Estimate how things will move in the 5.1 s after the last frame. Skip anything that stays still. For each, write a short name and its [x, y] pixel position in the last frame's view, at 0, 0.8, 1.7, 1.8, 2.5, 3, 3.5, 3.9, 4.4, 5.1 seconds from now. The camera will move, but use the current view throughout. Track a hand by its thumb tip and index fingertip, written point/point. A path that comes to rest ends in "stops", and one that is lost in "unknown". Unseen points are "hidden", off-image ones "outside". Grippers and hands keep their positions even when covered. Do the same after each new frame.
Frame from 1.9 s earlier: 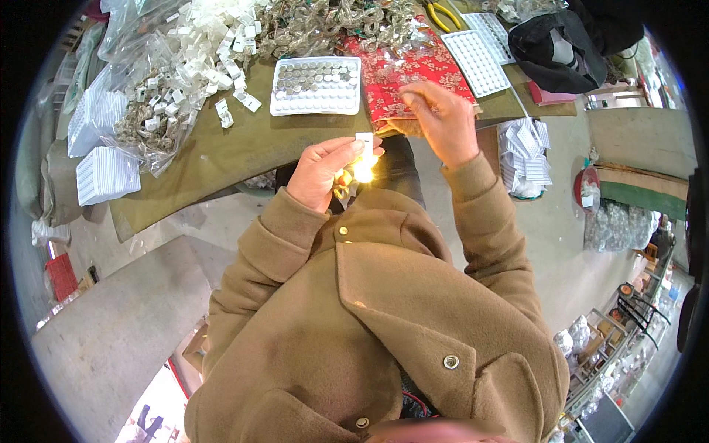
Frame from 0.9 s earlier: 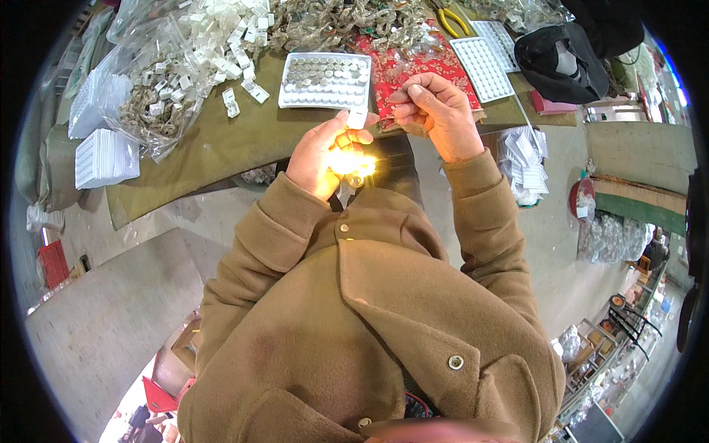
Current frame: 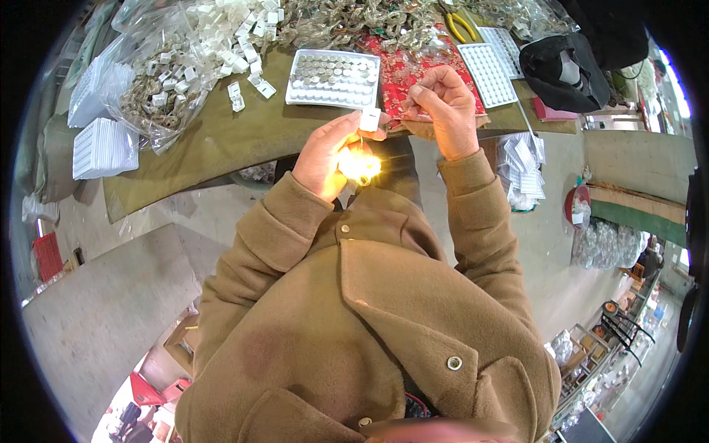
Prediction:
LED string light with white battery case: [362, 147] [356, 149] [348, 150] [347, 153] [342, 149] [342, 152] [344, 154] [344, 157] [342, 159] hidden
left hand: [352, 113]/[380, 119] [344, 112]/[367, 118] [331, 116]/[356, 120] [331, 116]/[356, 119] [327, 117]/[351, 122] [329, 120]/[348, 126] [338, 122]/[349, 133] [339, 125]/[350, 136] [343, 128]/[346, 138] [155, 55]/[149, 47]
right hand: [418, 86]/[422, 85] [400, 95]/[383, 99] [392, 104]/[380, 90] [393, 104]/[384, 93] [389, 107]/[375, 87] [377, 116]/[370, 107] [369, 129]/[368, 120] [368, 129]/[363, 123] [364, 128]/[359, 124] [401, 85]/[396, 77]

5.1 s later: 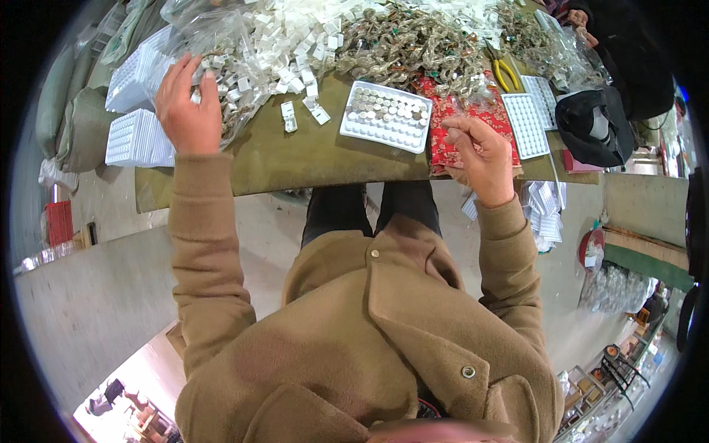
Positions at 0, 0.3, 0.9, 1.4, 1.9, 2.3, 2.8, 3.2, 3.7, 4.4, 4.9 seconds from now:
white plastic battery case: [289, 116] [287, 114] [274, 115] [269, 130] [270, 123] [278, 124] [295, 138] [320, 146] [352, 168] [363, 140] [374, 133]
bundled LED wire with green circuit board: hidden hidden hidden [314, 95] [313, 120] [314, 132] [317, 165] [337, 177] [378, 180] [379, 202] [385, 190]
left hand: [215, 61]/[209, 50] [298, 114]/[282, 111] [282, 116]/[291, 115] [287, 114]/[305, 110] [293, 109]/[309, 106] [302, 119]/[311, 119] [323, 137]/[332, 143] [352, 146]/[358, 143] [370, 160]/[372, 159] [362, 144]/[380, 135] [365, 151]/[366, 127]
right hand: [451, 133]/[447, 125] [418, 114]/[418, 109] [334, 54]/[337, 51] [333, 76]/[324, 73] [332, 109]/[324, 105] [320, 105]/[314, 95] [347, 129]/[340, 117] [378, 133]/[379, 126] [395, 151]/[399, 147] [383, 164]/[378, 160] [382, 159]/[382, 157]

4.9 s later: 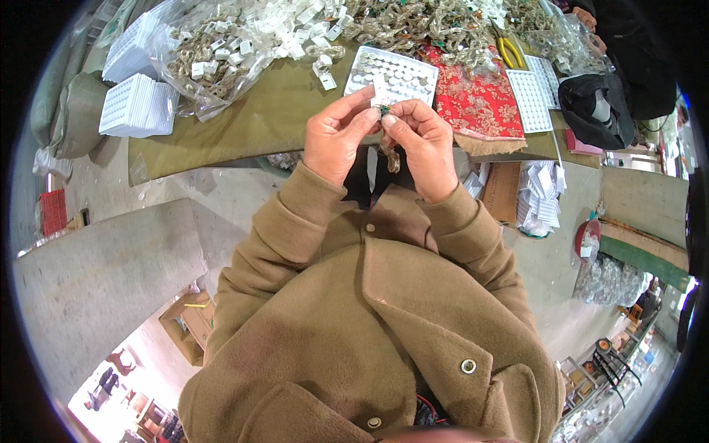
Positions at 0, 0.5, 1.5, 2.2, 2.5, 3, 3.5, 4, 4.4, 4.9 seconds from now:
white plastic battery case: [380, 93] [380, 94] [359, 99] [356, 106] [340, 95] [357, 107] [361, 93] [374, 104] [365, 96] [354, 92]
bundled LED wire with green circuit board: [390, 152] [391, 138] [407, 125] [394, 130] [369, 116] [384, 115] [387, 120] [383, 130] stops
left hand: [371, 111]/[372, 89] [369, 109]/[374, 87] [350, 102]/[366, 98] [339, 100]/[354, 99] [333, 96]/[346, 92] [362, 116]/[371, 107] [356, 103]/[366, 98] [370, 114]/[376, 102] [357, 106]/[365, 105] [350, 102]/[360, 100]
right hand: [388, 119]/[388, 117] [388, 118]/[388, 118] [394, 117]/[402, 109] [383, 119]/[388, 111] [410, 99]/[410, 92] [398, 84]/[399, 79] [393, 84]/[391, 75] [385, 108]/[387, 99] [388, 101]/[383, 98] [387, 81]/[384, 76]

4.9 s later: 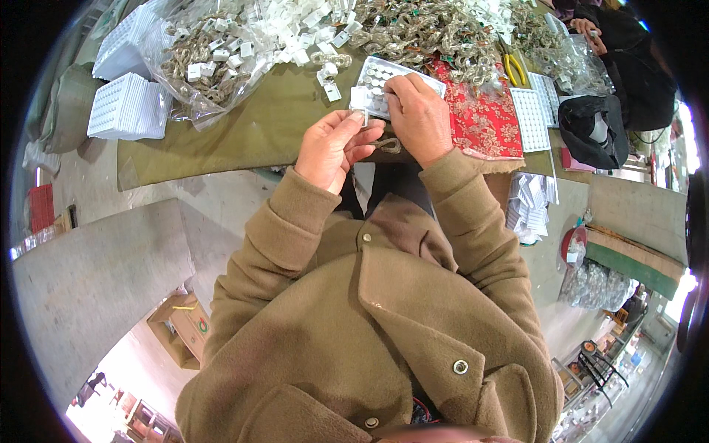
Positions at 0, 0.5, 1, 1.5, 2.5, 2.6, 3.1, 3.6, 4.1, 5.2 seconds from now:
white plastic battery case: [360, 105] [385, 121] [399, 118] [405, 136] [419, 152] [423, 159] [448, 169] [427, 145] [430, 149] [403, 135]
bundled LED wire with green circuit board: [387, 145] [391, 156] [401, 165] [411, 173] [417, 179] [418, 180] [418, 186] [418, 193] [406, 195] [393, 185]
left hand: [355, 115]/[365, 114] [382, 128]/[385, 124] [387, 136]/[387, 117] [391, 135]/[405, 132] [399, 137]/[407, 153] [411, 147]/[417, 160] [442, 180]/[445, 162] [413, 140]/[431, 147] [417, 142]/[428, 152] [399, 137]/[403, 142]
right hand: [393, 95]/[391, 90] [399, 121]/[401, 112] [404, 126]/[410, 112] [411, 125]/[394, 130] [420, 163]/[425, 143] [423, 168]/[428, 149] [475, 132]/[475, 123] [475, 135]/[466, 128] [445, 151]/[445, 150] [419, 139]/[417, 133]

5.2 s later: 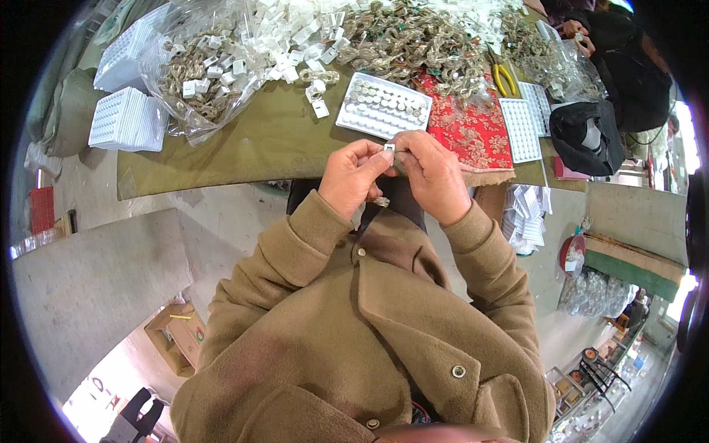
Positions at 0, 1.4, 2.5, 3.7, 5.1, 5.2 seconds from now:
bundled LED wire with green circuit board: hidden [332, 121] [379, 143] [367, 169] [370, 182] [369, 182]
white plastic battery case: hidden [293, 138] [336, 151] [341, 121] [356, 136] [351, 128]
left hand: [384, 152]/[389, 157] [319, 123]/[324, 123] [368, 151]/[369, 148] [323, 117]/[334, 107] [353, 134]/[355, 125] [346, 136]/[351, 131]
right hand: [404, 154]/[402, 147] [333, 111]/[331, 101] [389, 138]/[390, 130] [371, 129]/[367, 126] [363, 152]/[365, 147] [367, 155]/[367, 141]

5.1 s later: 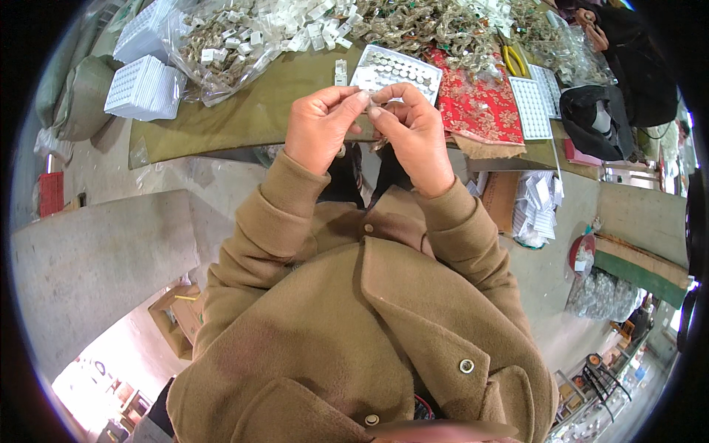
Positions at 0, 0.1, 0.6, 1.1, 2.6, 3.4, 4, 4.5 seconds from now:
bundled LED wire with green circuit board: [380, 142] [379, 142] [363, 155] [358, 146] [393, 146] [400, 143] [388, 150] [383, 153]
white plastic battery case: [367, 97] [362, 90] [352, 91] [348, 89] [409, 95] [404, 101] [405, 96] [400, 106]
white plastic battery case: hidden hidden [331, 128] [331, 129] [384, 130] [379, 132] [379, 135] hidden
left hand: [364, 95]/[366, 90] [358, 97]/[362, 95] [339, 92]/[357, 90] [338, 92]/[351, 92] [405, 103]/[410, 101] [397, 102]/[403, 106] [401, 105]/[406, 105] [398, 115]/[400, 106]
right hand: [373, 112]/[376, 109] [377, 115]/[377, 102] [383, 117]/[387, 115] [407, 109]/[410, 102] [430, 100]/[435, 92] [438, 84]/[438, 79] [426, 101]/[431, 92] [418, 114]/[416, 108]

